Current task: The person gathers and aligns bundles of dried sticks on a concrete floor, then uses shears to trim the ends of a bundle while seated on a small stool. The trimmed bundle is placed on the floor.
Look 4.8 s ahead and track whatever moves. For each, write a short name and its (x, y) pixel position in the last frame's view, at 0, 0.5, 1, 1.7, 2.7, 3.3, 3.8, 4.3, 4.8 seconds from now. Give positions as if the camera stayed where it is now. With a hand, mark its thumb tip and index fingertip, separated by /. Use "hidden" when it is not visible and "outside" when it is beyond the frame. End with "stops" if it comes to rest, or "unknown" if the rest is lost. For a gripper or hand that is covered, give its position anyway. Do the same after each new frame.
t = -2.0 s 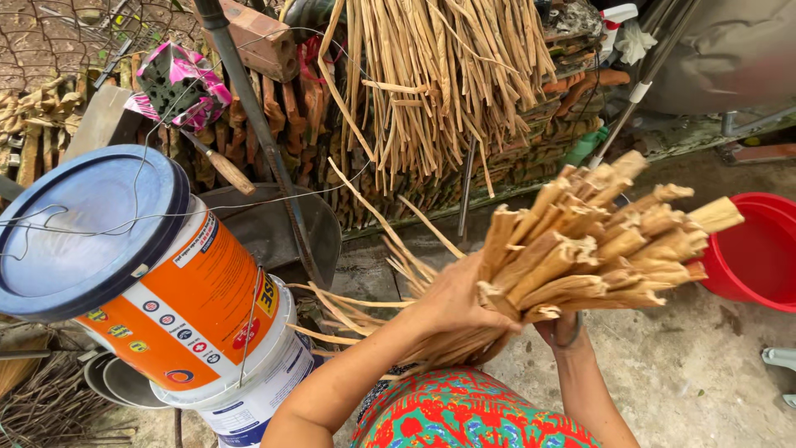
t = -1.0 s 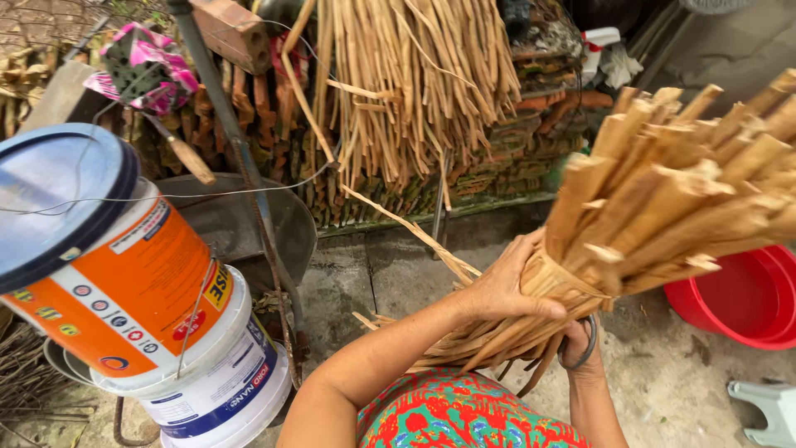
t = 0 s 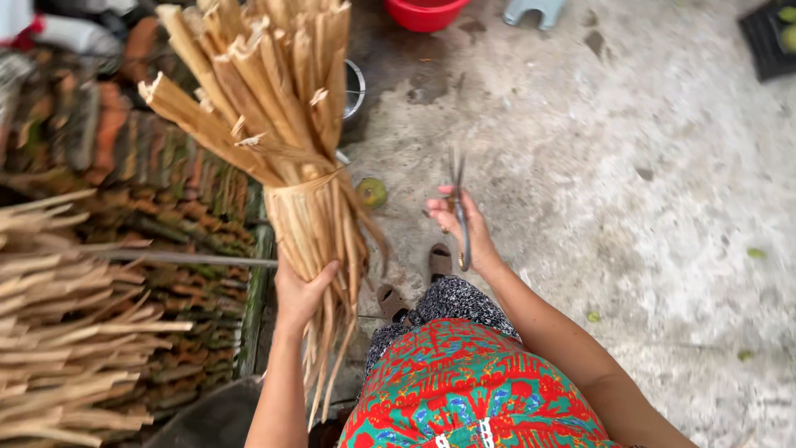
tied bundle of dried sticks: (308, 224) (330, 222) (394, 237) (415, 218) (448, 366) (466, 344) stops
metal shears: (459, 209) (618, 237) (670, 236) (728, 135) (691, 61) (619, 53) outside outside outside
left hand: (337, 262)/(301, 232) (383, 249)/(344, 219) (454, 236)/(422, 218) (503, 188)/(465, 172) (549, 302)/(497, 296) (619, 253)/(593, 269) (609, 177)/(585, 189) (589, 131)/(569, 148) (579, 95)/(562, 114)
right hand: (439, 212)/(442, 190) (603, 231)/(605, 222) (658, 228)/(657, 222) (714, 133)/(712, 124) (685, 74)/(671, 68) (622, 66)/(603, 65) outside outside outside

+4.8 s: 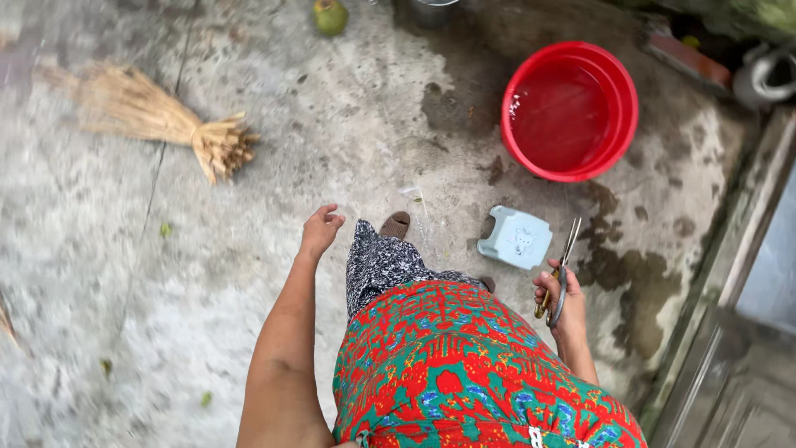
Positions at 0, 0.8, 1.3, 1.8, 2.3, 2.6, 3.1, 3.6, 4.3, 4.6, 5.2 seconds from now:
metal shears: (561, 274) (573, 238) (528, 212) (521, 184) (480, 158) (437, 186) (383, 185) (350, 158) (272, 30) (254, 54) (269, 111)
left hand: (348, 213)/(338, 200) (388, 300)/(375, 291) (369, 333)/(356, 327) (384, 304)/(370, 302) (356, 306)/(344, 301) (282, 322)/(271, 319) (284, 315)/(275, 310) (266, 284)/(260, 280) (250, 204)/(248, 203) (225, 189)/(223, 187) (268, 155)/(267, 152)
right hand: (544, 275)/(550, 263) (559, 247)/(557, 232) (517, 227)/(513, 209) (514, 197)/(508, 184) (470, 172)/(467, 159) (426, 198)/(423, 184) (371, 198)/(368, 180) (337, 174)/(334, 157) (261, 48)/(263, 37) (244, 67)/(246, 58) (259, 122)/(264, 114)

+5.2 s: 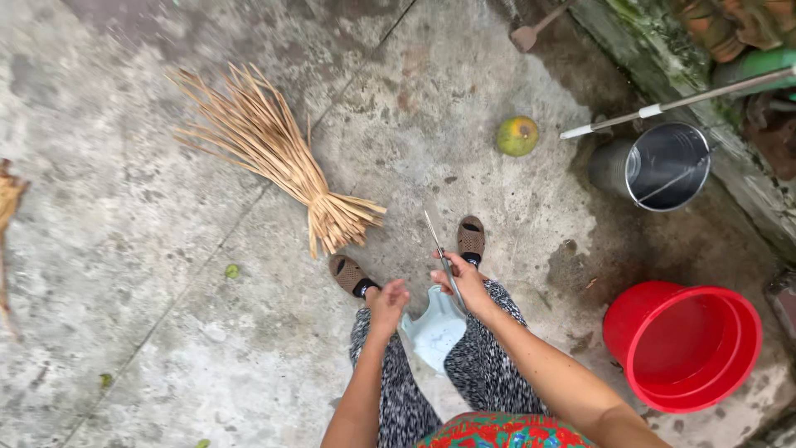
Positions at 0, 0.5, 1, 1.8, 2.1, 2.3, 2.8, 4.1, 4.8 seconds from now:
tied bundle of dried sticks: (289, 167) (289, 167) (289, 167) (289, 167) (289, 167) (291, 175) (329, 138) (380, 185) (376, 184)
metal shears: (444, 261) (452, 237) (446, 199) (470, 174) (474, 171) (481, 177) (486, 176) (438, 224) (399, 226)
small light blue plastic stool: (437, 331) (445, 337) (446, 341) (422, 302) stops
left hand: (412, 290)/(405, 276) (450, 333)/(439, 310) (453, 349)/(439, 311) (415, 208)/(412, 200) (307, 178)/(277, 179) (321, 189)/(283, 203) (345, 170)/(346, 155) (379, 221)/(367, 182) (382, 202)/(372, 181)
right hand: (431, 273)/(432, 254) (440, 244)/(443, 232) (436, 210)/(434, 198) (454, 187)/(454, 166) (464, 187)/(463, 161) (472, 191)/(472, 169) (474, 189)/(477, 166) (420, 226)/(427, 215) (406, 221)/(401, 219)

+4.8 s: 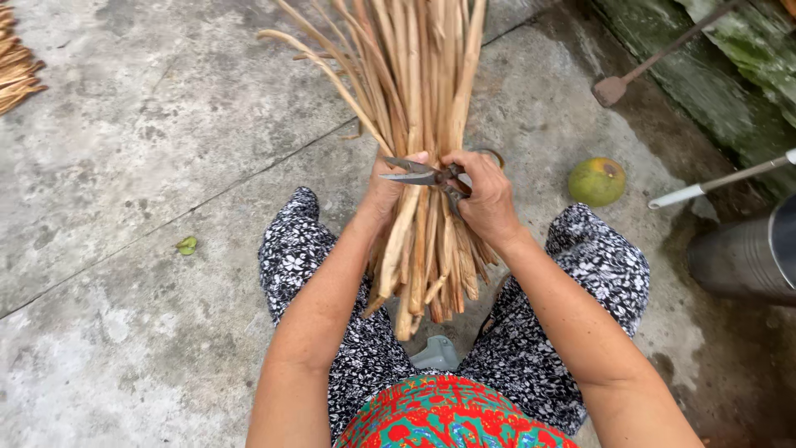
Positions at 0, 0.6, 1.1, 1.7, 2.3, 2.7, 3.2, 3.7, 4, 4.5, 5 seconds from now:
tied bundle of dried sticks: (423, 137) (398, 143) (355, 165) (342, 173) (325, 191) (338, 183) (341, 191) (232, 124) (220, 211) (250, 295) (236, 309)
metal shears: (442, 178) (435, 175) (439, 157) (435, 149) (478, 164) (481, 185) (441, 166) (450, 165) (459, 160) (475, 165) (471, 160)
left hand: (425, 155)/(418, 138) (408, 157)/(395, 142) (351, 170)/(348, 154) (331, 185)/(339, 174) (347, 193)/(335, 193) (367, 209)/(362, 191) (346, 197)/(334, 198) (183, 107)/(173, 99) (211, 160)/(203, 171) (296, 245)/(297, 252) (286, 248)/(285, 255)
right hand: (452, 179)/(450, 158) (429, 191)/(436, 158) (427, 180)/(437, 158) (417, 175)/(429, 158) (456, 189)/(465, 163) (460, 206)/(470, 180) (433, 197)/(449, 168) (434, 186)/(447, 158) (442, 184)/(451, 158) (458, 184)/(463, 161) (454, 179)/(459, 155)

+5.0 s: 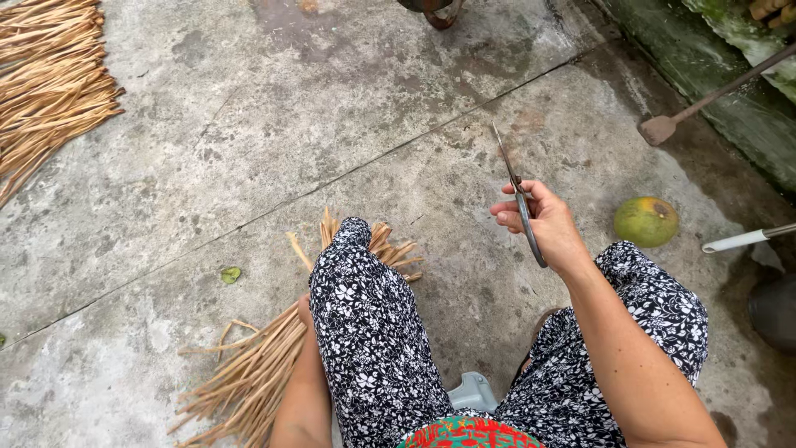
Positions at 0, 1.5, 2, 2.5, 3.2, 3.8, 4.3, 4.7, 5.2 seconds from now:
metal shears: (519, 195) (516, 202) (523, 199) (521, 193) (534, 187) (552, 169) (577, 176) (617, 167) (663, 164)
single long dried stick: (302, 256) (326, 237) (327, 234) (196, 400) (311, 206) (449, 183) (482, 211) (474, 205) (481, 188)
left hand: (321, 273)/(320, 279) (331, 261)/(330, 266) (327, 263)/(326, 267) (319, 264)/(319, 267) (318, 220)/(319, 219) (451, 190)/(456, 198) (479, 220)/(481, 223) (467, 219)/(465, 209) (441, 206)/(443, 193)
right hand: (500, 214)/(505, 190) (497, 218)/(503, 195) (504, 219)/(510, 197) (501, 211)/(508, 188) (513, 205)/(521, 182) (525, 183)/(531, 164) (543, 178)/(554, 168) (580, 163)/(591, 158) (621, 156)/(631, 154)

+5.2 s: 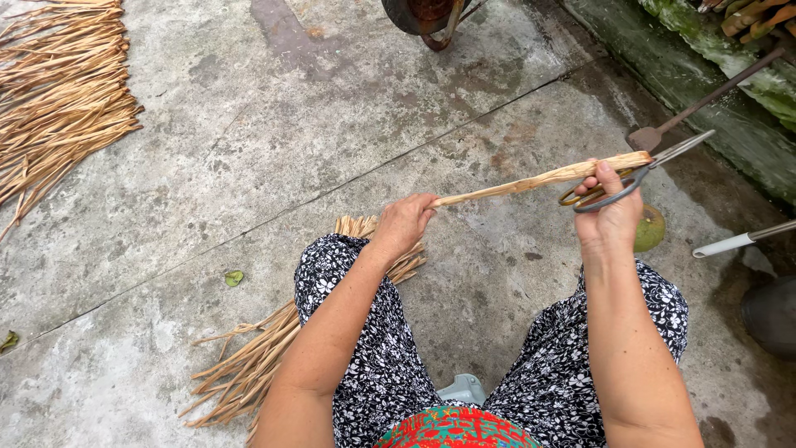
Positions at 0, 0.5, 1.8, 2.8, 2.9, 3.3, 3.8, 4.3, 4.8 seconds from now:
metal shears: (642, 171) (654, 172) (681, 178) (486, 206) (483, 208) (507, 202) (497, 216) (473, 215) (481, 214)
single long dried stick: (473, 195) (486, 191) (536, 185) (316, 135) (324, 145) (318, 187) (282, 219) (289, 227) (305, 225)
left hand: (435, 212)/(437, 201) (430, 213)/(432, 203) (424, 229)/(421, 222) (431, 183)/(436, 183) (436, 185)/(440, 186) (440, 192)/(443, 193) (393, 171)/(398, 173) (387, 171)/(393, 171) (408, 177)/(413, 177)
right hand: (602, 164)/(612, 162) (618, 162)/(628, 164) (659, 160)/(656, 167) (465, 222)/(473, 209) (465, 224)/(472, 210) (485, 212)/(492, 203) (480, 214)/(481, 211) (463, 227)/(461, 222) (468, 220)/(463, 222)

